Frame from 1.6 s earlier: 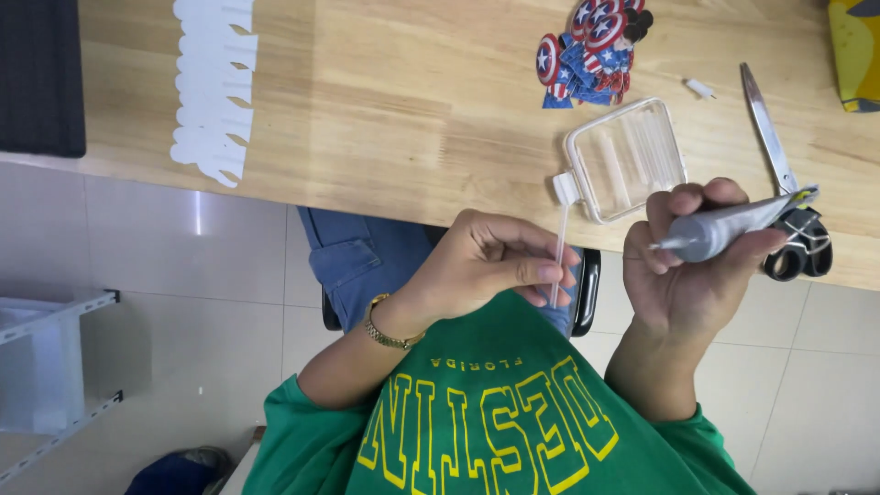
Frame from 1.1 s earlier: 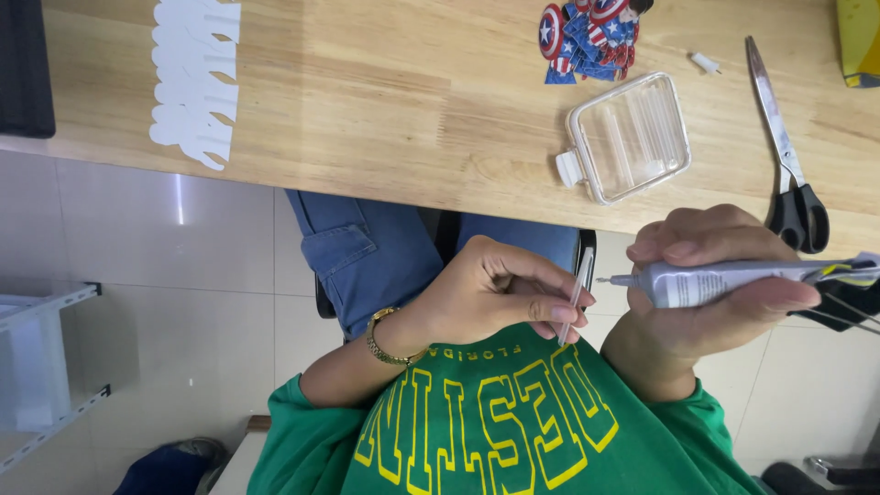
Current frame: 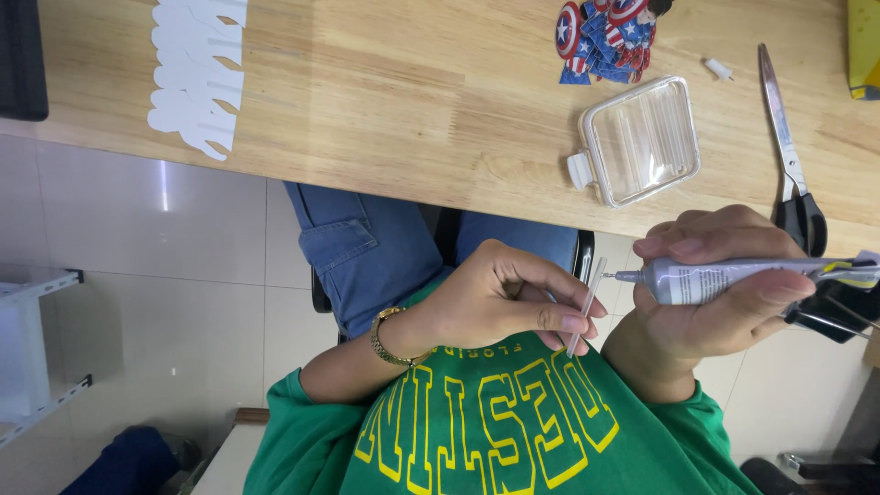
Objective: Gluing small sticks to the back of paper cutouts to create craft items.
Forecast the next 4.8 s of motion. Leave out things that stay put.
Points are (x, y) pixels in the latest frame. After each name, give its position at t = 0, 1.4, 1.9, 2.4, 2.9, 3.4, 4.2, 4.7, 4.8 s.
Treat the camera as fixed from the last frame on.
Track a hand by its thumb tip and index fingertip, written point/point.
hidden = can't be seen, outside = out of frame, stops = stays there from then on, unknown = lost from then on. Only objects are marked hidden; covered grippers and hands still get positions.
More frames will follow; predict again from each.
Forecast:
glue tube with binder clip: (729, 279) (735, 278) (733, 279) (706, 269) (727, 215) (684, 250) (679, 270) (831, 218) (770, 215)
clear plastic stick: (586, 307) (585, 312) (586, 313) (582, 306) (586, 283) (585, 269) (584, 267) (528, 228) (524, 214)
left hand: (581, 330)/(595, 316) (582, 333)/(596, 320) (581, 335)/(594, 323) (579, 328)/(593, 316) (584, 300)/(598, 291) (586, 284)/(599, 276) (586, 284)/(599, 274) (533, 237)/(547, 230) (530, 225)/(539, 221)
right hand: (802, 285)/(695, 253) (809, 282)/(706, 248) (804, 283)/(702, 251) (718, 272)/(648, 232) (716, 215)/(711, 189) (655, 264)/(657, 234) (648, 284)/(663, 253) (842, 210)/(832, 221) (781, 202)/(781, 199)

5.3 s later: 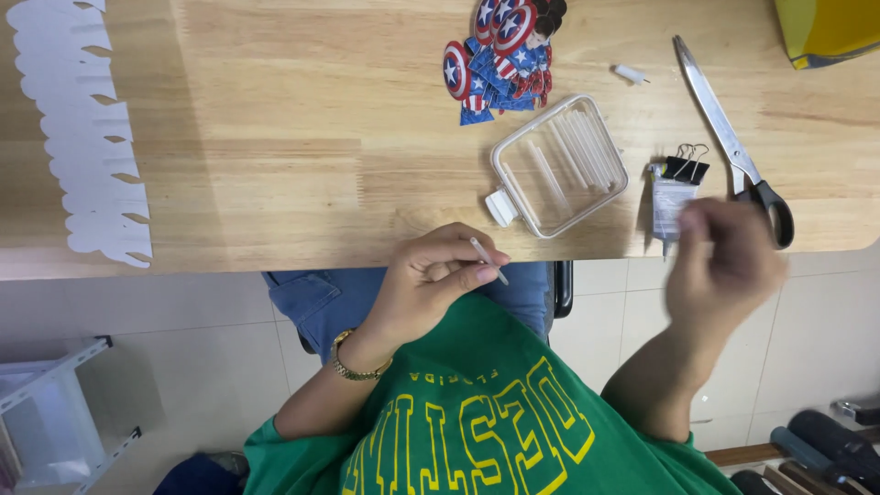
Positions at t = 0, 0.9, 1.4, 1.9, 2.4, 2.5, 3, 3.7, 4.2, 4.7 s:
clear plastic stick: (488, 260) (519, 241) (583, 223) (598, 216) (551, 245) (527, 276) (466, 324) (461, 319) (456, 316) (401, 274)
Captain America paper cutout: (469, 81) (469, 81) (480, 65) (493, 47) (451, 187) (439, 229) (403, 297) (394, 296) (402, 288) (352, 249)
left hand: (493, 272)/(498, 267) (475, 190)/(474, 140) (515, 89)/(498, 15) (503, 102)/(495, 14) (448, 254)/(481, 175) (430, 299)/(469, 212) (390, 371)/(433, 258) (385, 371)/(425, 258) (384, 369)/(424, 253) (259, 275)/(242, 176)
right hand: (685, 208)/(679, 219) (523, 255)/(506, 251) (584, 242)/(566, 231) (598, 232)/(581, 217) (557, 263)/(561, 248) (531, 285)/(541, 273) (478, 332)/(489, 323) (472, 322)/(483, 319) (467, 320)/(477, 315) (413, 280)/(414, 275)

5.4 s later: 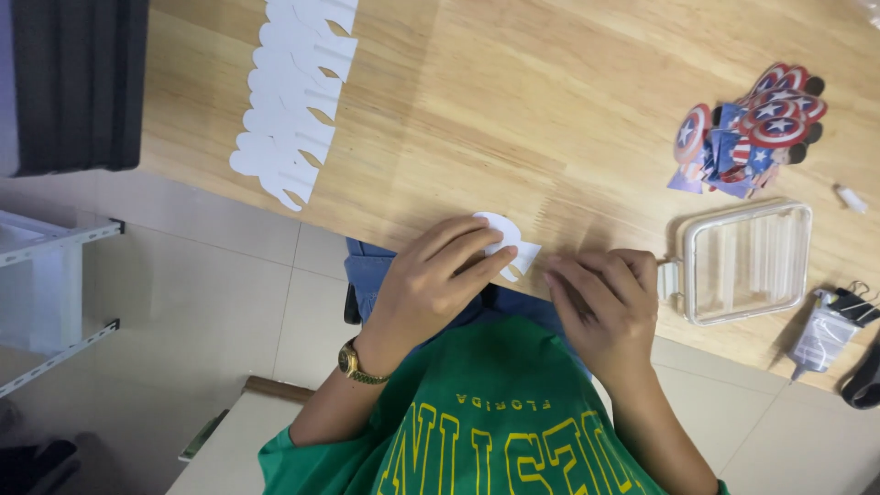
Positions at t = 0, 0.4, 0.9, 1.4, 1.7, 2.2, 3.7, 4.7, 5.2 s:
clear plastic stick: (540, 267) (536, 256) (537, 256) (540, 260) (538, 268) (535, 280) outside outside hidden
Captain America paper cutout: (505, 243) (506, 240) (507, 239) (507, 240) (512, 255) (507, 268) outside outside outside
left hand: (501, 252)/(515, 248) (506, 243)/(520, 243) (514, 245)/(518, 243) (511, 257)/(519, 241) (509, 288)/(521, 219) (488, 283)/(520, 232) (470, 300)/(477, 284) (468, 280)/(489, 284) (480, 273)/(491, 252)
right hand: (550, 268)/(553, 257) (544, 256)/(543, 253) (546, 254)/(545, 252) (545, 260)/(551, 251) (543, 263)/(551, 264) (540, 274)/(546, 278) outside outside (744, 252)/(751, 200)

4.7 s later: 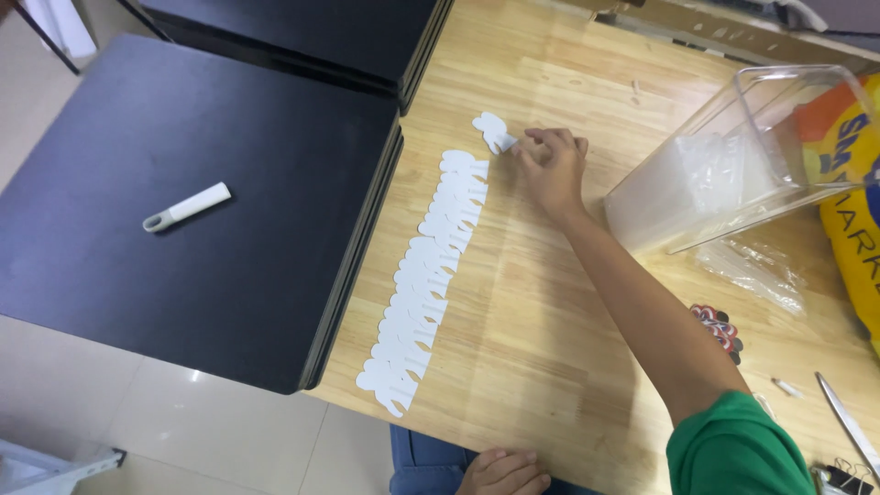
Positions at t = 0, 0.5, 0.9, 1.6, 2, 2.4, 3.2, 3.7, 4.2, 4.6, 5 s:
glue tube with binder clip: (839, 484) (839, 484) (839, 484) (839, 484) outside outside outside outside outside outside outside
left hand: (527, 475)/(547, 477) (558, 449)/(561, 433) outside (730, 428)/(755, 414) (770, 461)/(791, 473) (774, 461)/(793, 474) outside outside outside outside outside
right hand: (517, 152)/(524, 136) (718, 406)/(707, 377) outside/(877, 482) outside outside outside outside outside outside outside outside

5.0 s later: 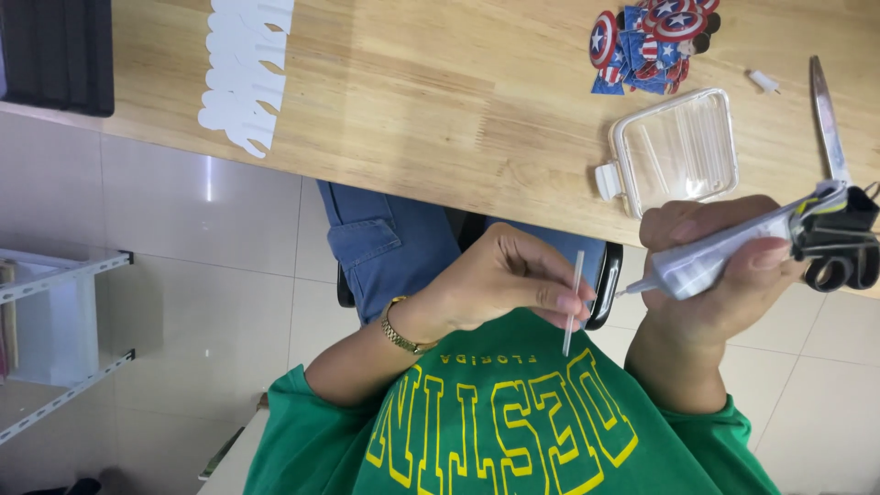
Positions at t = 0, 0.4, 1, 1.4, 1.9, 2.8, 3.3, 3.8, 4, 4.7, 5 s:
glue tube with binder clip: (729, 250) (708, 263) (696, 261) (693, 257) (691, 253) (703, 254) (702, 253) (686, 264) (693, 250) (763, 207) (768, 200)
clear plastic stick: (573, 302) (577, 320) (575, 322) (572, 320) (570, 318) (572, 319) (572, 319) (572, 318) (561, 304) (641, 202) (701, 190)
left hand: (575, 305)/(590, 291) (580, 325)/(590, 314) (577, 325)/(587, 314) (575, 324)/(587, 312) (571, 323)/(583, 312) (572, 322)/(584, 311) (574, 324)/(585, 313) (573, 322)/(584, 312) (563, 307)/(571, 300) (644, 212)/(650, 198) (710, 207)/(715, 185)
right hand: (764, 244)/(700, 228) (737, 262)/(699, 232) (720, 258)/(689, 228) (718, 253)/(702, 226) (719, 249)/(743, 206) (731, 253)/(714, 226) (730, 250)/(703, 232) (677, 282)/(669, 239) (688, 268)/(672, 244) (800, 182)/(805, 233) (725, 210)/(692, 209)

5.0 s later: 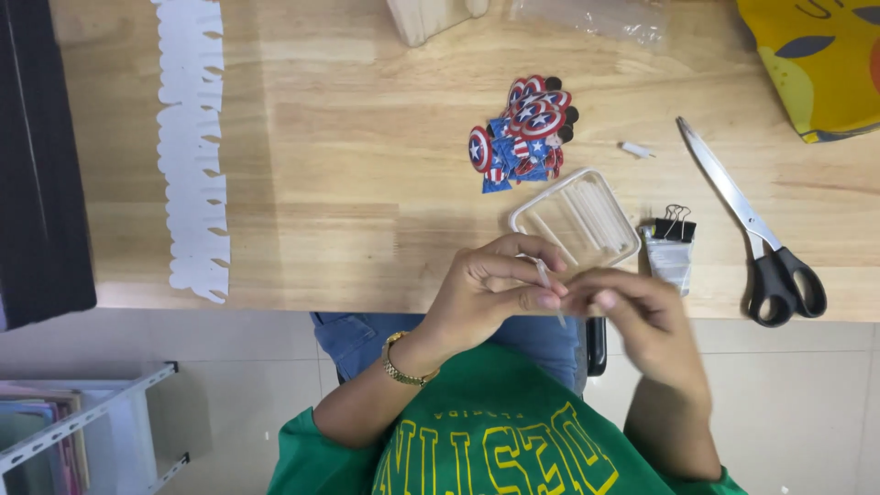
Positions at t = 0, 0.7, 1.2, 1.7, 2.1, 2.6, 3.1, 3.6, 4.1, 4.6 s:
clear plastic stick: (550, 290) (620, 279) (618, 277) (620, 275) (620, 272) (621, 272) (620, 258) (579, 278) (423, 372) (402, 394)
Captain America paper cutout: (491, 158) hidden hidden hidden hidden (543, 122) (534, 106) (471, 184) (337, 366) (291, 413)
left hand: (559, 304)/(561, 284) (555, 165)/(543, 106) (548, 159)/(538, 108) (550, 154)/(542, 109) (545, 148)/(540, 106) (544, 148)/(543, 110) (541, 137)/(552, 106) (445, 148)/(501, 150) (293, 338)/(389, 318) (252, 385)/(352, 357)
right hand: (606, 286)/(583, 286) (616, 292)/(593, 298) (616, 291)/(592, 296) (618, 288)/(596, 292) (615, 287)/(594, 289) (617, 286)/(595, 289) (619, 273)/(596, 274) (575, 297)/(562, 291) (427, 392)/(435, 383) (408, 413)/(417, 407)

